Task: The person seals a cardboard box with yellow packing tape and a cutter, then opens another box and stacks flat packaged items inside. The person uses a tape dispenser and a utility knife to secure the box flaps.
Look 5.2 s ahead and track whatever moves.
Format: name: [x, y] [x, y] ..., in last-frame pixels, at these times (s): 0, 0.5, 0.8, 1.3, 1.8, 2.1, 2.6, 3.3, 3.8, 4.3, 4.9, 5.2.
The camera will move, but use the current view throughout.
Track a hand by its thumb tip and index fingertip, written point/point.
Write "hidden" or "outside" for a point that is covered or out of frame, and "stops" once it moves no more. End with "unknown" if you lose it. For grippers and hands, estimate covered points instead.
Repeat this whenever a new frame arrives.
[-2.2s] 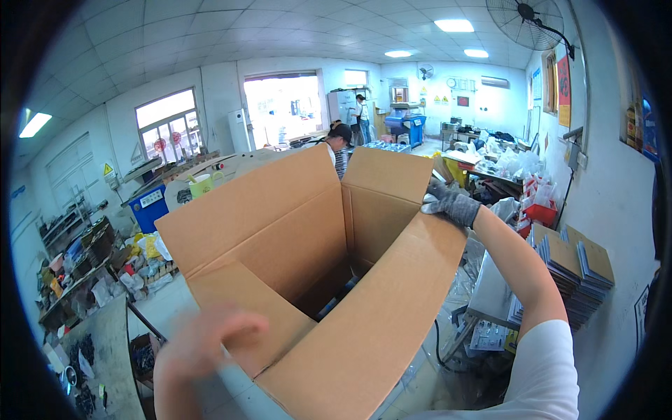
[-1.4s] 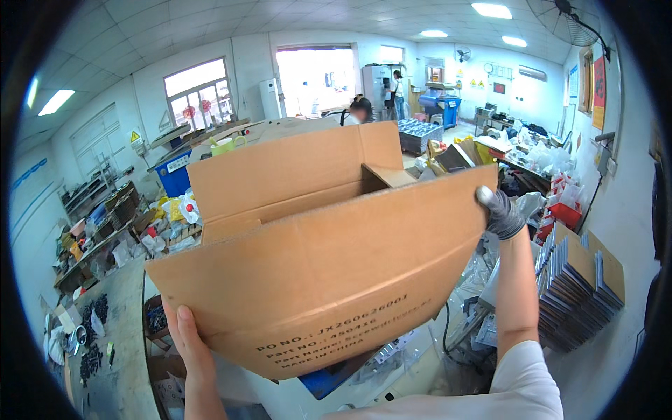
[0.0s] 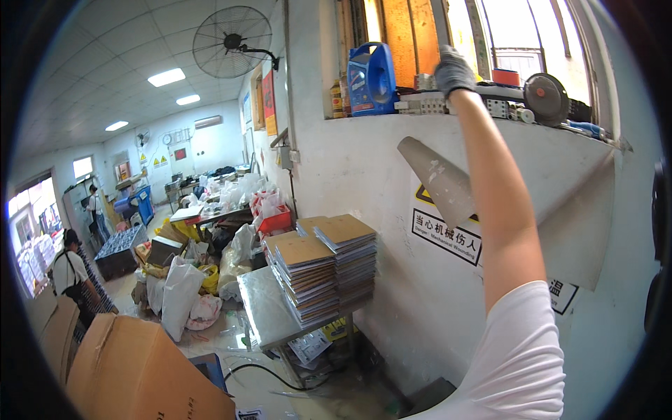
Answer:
yellow packing tape roll: hidden [448, 72] [384, 87] hidden hidden hidden hidden hidden hidden hidden hidden hidden

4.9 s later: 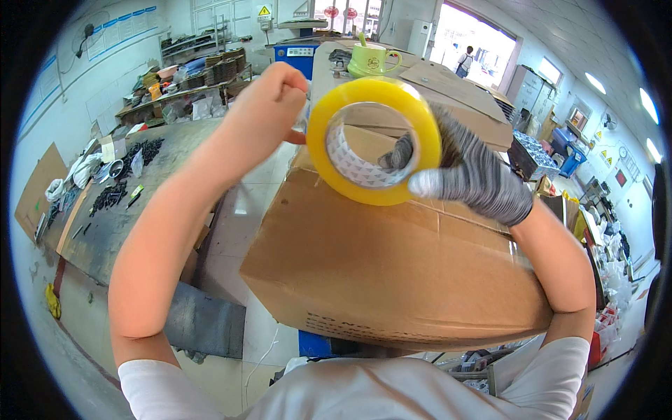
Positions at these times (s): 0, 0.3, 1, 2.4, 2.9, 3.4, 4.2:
printed brown cardboard box: [394, 252] [394, 252] [394, 252] [441, 245] [443, 253] [436, 255] [426, 257]
yellow packing tape roll: [374, 141] [375, 141] [395, 151] [580, 256] [558, 273] [589, 250] [558, 282]
left hand: [309, 98]/[312, 99] [297, 99]/[297, 96] [261, 161]/[262, 159] [311, 188]/[315, 127] [309, 205]/[318, 141] unknown
right hand: [414, 181]/[399, 111] [402, 169]/[392, 107] [422, 152]/[407, 90] [589, 239]/[580, 229] [564, 251]/[559, 247] [596, 223]/[593, 217] [559, 262]/[555, 255]

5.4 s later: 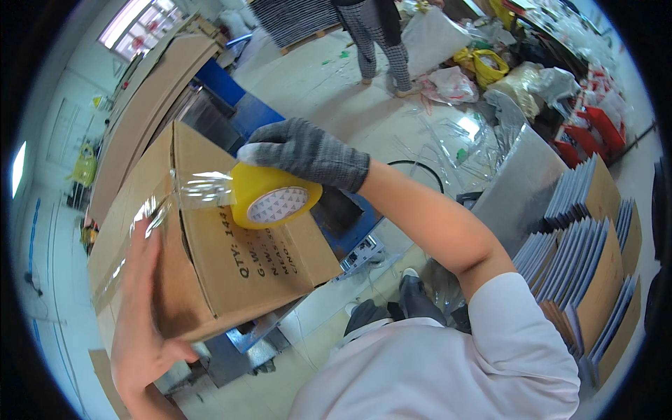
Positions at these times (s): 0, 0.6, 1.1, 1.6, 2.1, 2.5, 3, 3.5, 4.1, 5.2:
yellow packing tape roll: [275, 194] [241, 171] [253, 169] [228, 159] [234, 161] [244, 176] [248, 160] [257, 153] [262, 168] [260, 159]
black and red utility knife: hidden hidden hidden hidden [293, 130] [346, 152] [245, 226] [215, 193] [209, 211] [262, 234]
left hand: [169, 314]/[139, 234] [110, 289]/[95, 265] [184, 228]/[176, 174] [196, 231]/[187, 179] [215, 186]/[202, 150] [253, 176]/[247, 148] [264, 160]/[257, 135] [261, 167]/[262, 139] [241, 195]/[263, 152] [254, 188]/[261, 145]
right hand: [241, 158]/[246, 161] [209, 128]/[216, 134] [251, 117]/[247, 130] [246, 171]/[243, 168] [293, 160]/[289, 146] [338, 192]/[341, 166] [246, 247]/[235, 201] [220, 224]/[207, 180] [226, 239]/[213, 198] [277, 250]/[270, 228]

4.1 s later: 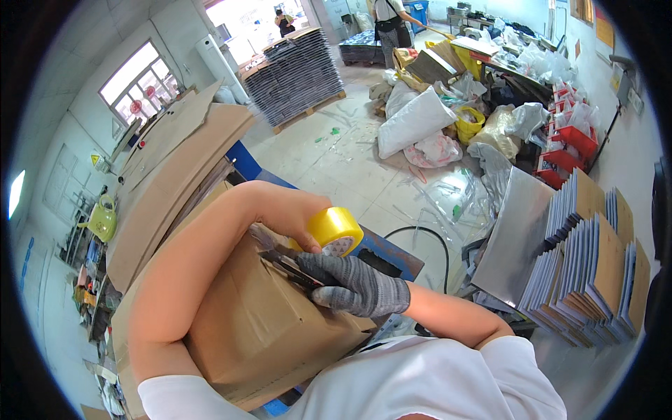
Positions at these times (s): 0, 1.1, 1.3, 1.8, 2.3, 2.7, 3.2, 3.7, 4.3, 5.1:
yellow packing tape roll: [333, 233] [330, 226] [343, 206] [323, 160] [367, 173] [141, 195] [129, 280] [182, 218] [253, 210] [340, 176]
black and red utility knife: [294, 272] [353, 288] [355, 281] [331, 262] [474, 107] outside [71, 175] outside [312, 85] [343, 106]
left hand: [318, 258]/[329, 220] [330, 251]/[325, 213] [348, 235]/[335, 199] [339, 172]/[320, 152] [317, 237]/[316, 147] [122, 297]/[128, 261] [40, 321]/[45, 324] unknown
right hand: [317, 296]/[294, 261] [369, 300]/[359, 282] [371, 295]/[364, 274] [334, 285]/[321, 260] [429, 182]/[417, 129] [199, 198]/[223, 86] [125, 268]/[100, 202] [380, 58]/[308, 8] [297, 121]/[317, 97] [319, 151]/[318, 131]

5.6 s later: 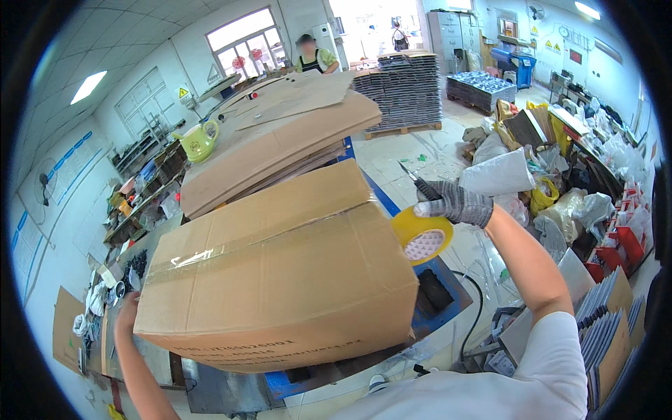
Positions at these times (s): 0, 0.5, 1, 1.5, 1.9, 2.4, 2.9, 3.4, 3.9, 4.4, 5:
yellow packing tape roll: [422, 233] [410, 236] [416, 238] [441, 233] [429, 225] [433, 214] [447, 196] [418, 110] [512, 191] [444, 167] [125, 336]
black and red utility knife: [423, 186] [419, 187] [454, 207] [447, 281] [443, 243] [438, 229] [427, 281] [412, 238] [577, 175] [638, 141] hidden
left hand: [139, 301]/[139, 303] [343, 257]/[316, 222] [433, 247]/[414, 210] [447, 234]/[419, 219] [443, 228]/[415, 210] [451, 219]/[429, 205] [452, 211]/[443, 197] [428, 117]/[411, 113] [501, 182]/[485, 148] [284, 154]/[347, 202] [107, 287]/[140, 305]
right hand: [415, 212]/[419, 205] [409, 208]/[405, 200] [440, 215]/[433, 215] [446, 299]/[440, 271] [452, 258]/[450, 250] [448, 244]/[446, 239] [440, 302]/[453, 297] [400, 258]/[398, 232] [577, 200]/[515, 163] [606, 182]/[497, 61] outside/[109, 270]

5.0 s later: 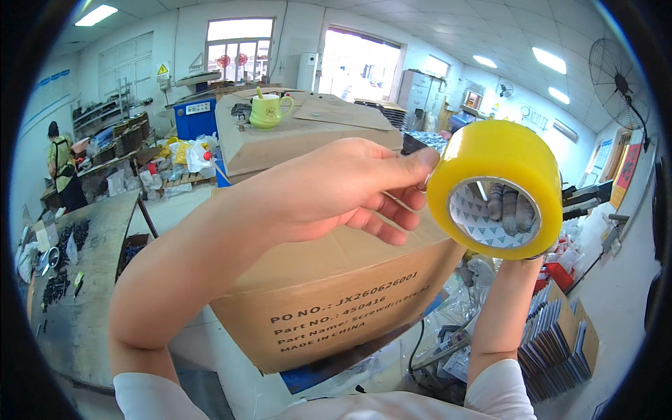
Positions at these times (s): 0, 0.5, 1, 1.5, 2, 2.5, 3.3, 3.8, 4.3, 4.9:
yellow packing tape roll: [495, 189] [429, 222] [483, 249] [553, 211] [515, 203] [419, 303] [400, 309] [402, 322] [411, 328] [379, 368]
black and red utility knife: [586, 198] [510, 170] [568, 193] [625, 179] [603, 175] [489, 234] [457, 280] [467, 309] [461, 290] [416, 248]
left hand: [429, 163]/[428, 193] [346, 61]/[340, 69] [426, 135]/[408, 155] [462, 157]/[459, 223] [454, 182]/[453, 180] [358, 104]/[351, 106] [327, 183]/[323, 182] [357, 171]/[338, 158] [414, 373]/[391, 317] [390, 358]/[364, 336]
right hand: [553, 203]/[522, 154] [490, 202]/[462, 175] [556, 241]/[525, 204] [616, 222]/[594, 202] [585, 209]/[561, 169] [462, 269]/[438, 252] [425, 295]/[418, 293] [430, 329]/[420, 314] [438, 322]/[434, 315] [404, 270]/[411, 251]

